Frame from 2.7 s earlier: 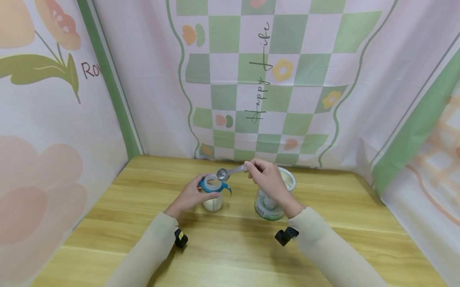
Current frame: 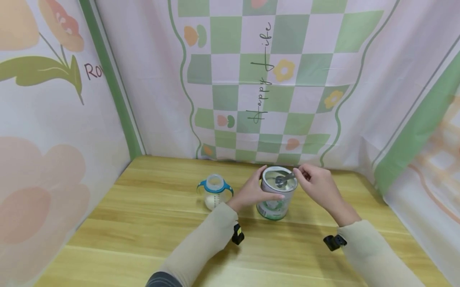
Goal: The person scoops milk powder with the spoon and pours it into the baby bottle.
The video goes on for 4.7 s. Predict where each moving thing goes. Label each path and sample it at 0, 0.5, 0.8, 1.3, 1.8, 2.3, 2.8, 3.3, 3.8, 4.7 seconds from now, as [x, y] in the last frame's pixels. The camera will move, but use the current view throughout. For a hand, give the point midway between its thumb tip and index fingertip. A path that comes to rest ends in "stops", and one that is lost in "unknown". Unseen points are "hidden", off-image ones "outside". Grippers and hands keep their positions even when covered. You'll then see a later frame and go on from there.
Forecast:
metal measuring spoon: [287, 178] [287, 181] [284, 184] [282, 187] [282, 183] [285, 182] [285, 179] [285, 177] [285, 175] [285, 173]
right hand: [306, 175] [303, 178] [297, 182] [294, 185] [298, 183] [308, 178] [308, 176] [309, 173] stops

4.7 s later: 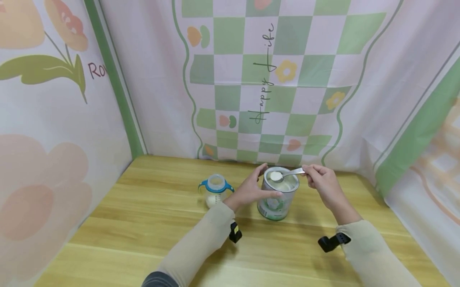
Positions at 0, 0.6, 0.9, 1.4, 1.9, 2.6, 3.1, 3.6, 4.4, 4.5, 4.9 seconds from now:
metal measuring spoon: [286, 174] [281, 170] [275, 168] [259, 166] [244, 166] [232, 169] [228, 172] [226, 174] [224, 180] stops
left hand: [283, 176] [277, 171] [272, 168] [260, 164] [247, 163] [230, 175] [230, 183] stops
right hand: [311, 171] [307, 167] [300, 167] [285, 164] [269, 163] [256, 165] [250, 168] [246, 171] [238, 181] [237, 183] [238, 188]

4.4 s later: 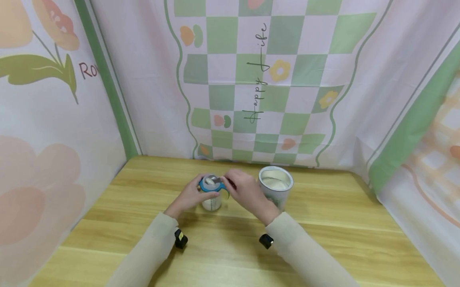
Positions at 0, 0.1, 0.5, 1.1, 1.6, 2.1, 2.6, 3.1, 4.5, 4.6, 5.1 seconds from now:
metal measuring spoon: [218, 180] [219, 181] [217, 182] [217, 181] [218, 182] [218, 181] [220, 177] [222, 173] [237, 169] [239, 169] [254, 167]
left hand: [226, 184] [225, 184] [225, 184] [225, 184] [225, 184] [225, 184] [225, 184] [225, 184] [226, 176] [226, 173] [234, 165]
right hand: [232, 181] [232, 183] [232, 188] [233, 191] [234, 189] [234, 188] [236, 183] [241, 176] [259, 167] [261, 166] [276, 163]

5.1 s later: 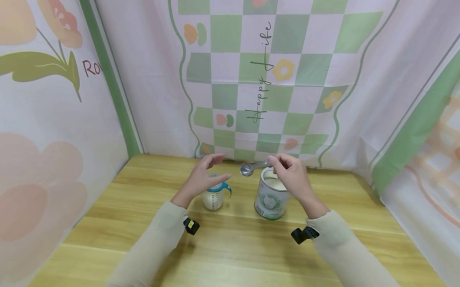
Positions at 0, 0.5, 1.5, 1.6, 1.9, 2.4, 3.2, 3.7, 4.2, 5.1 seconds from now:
metal measuring spoon: [257, 167] [272, 166] [284, 177] [285, 178] [285, 180] [283, 181] [275, 182] [272, 180] [275, 178] [281, 177]
left hand: [237, 165] [253, 166] [278, 179] [280, 179] [282, 179] [285, 182] stops
right hand: [279, 163] [295, 163] [304, 174] [303, 175] [303, 178] [300, 178] [289, 178] [286, 179] [293, 175] [304, 175]

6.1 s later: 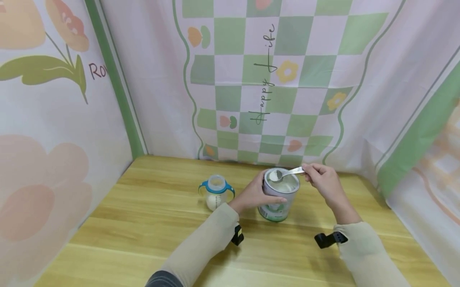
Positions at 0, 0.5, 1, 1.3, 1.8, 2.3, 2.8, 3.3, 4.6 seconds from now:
metal measuring spoon: [286, 173] [280, 169] [270, 167] [261, 168] [247, 170] [236, 171] [231, 171] [226, 175] [222, 183]
left hand: [289, 183] [283, 179] [269, 172] [260, 172] [242, 171] [233, 184] stops
right hand: [312, 170] [306, 166] [297, 164] [287, 166] [271, 166] [260, 167] [253, 168] [243, 174] [238, 192]

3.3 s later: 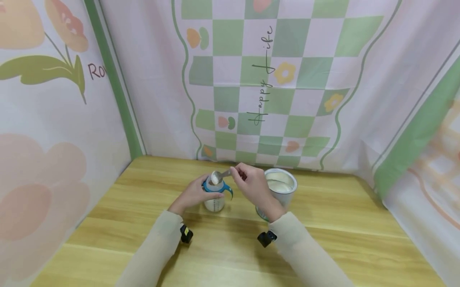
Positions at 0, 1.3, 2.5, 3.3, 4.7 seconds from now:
metal measuring spoon: [224, 175] [220, 183] [226, 178] [238, 173] [277, 171]
left hand: [230, 184] [229, 185] [229, 184] [230, 185] [264, 173]
right hand: [241, 174] [236, 192] [244, 183] [262, 173] [302, 168]

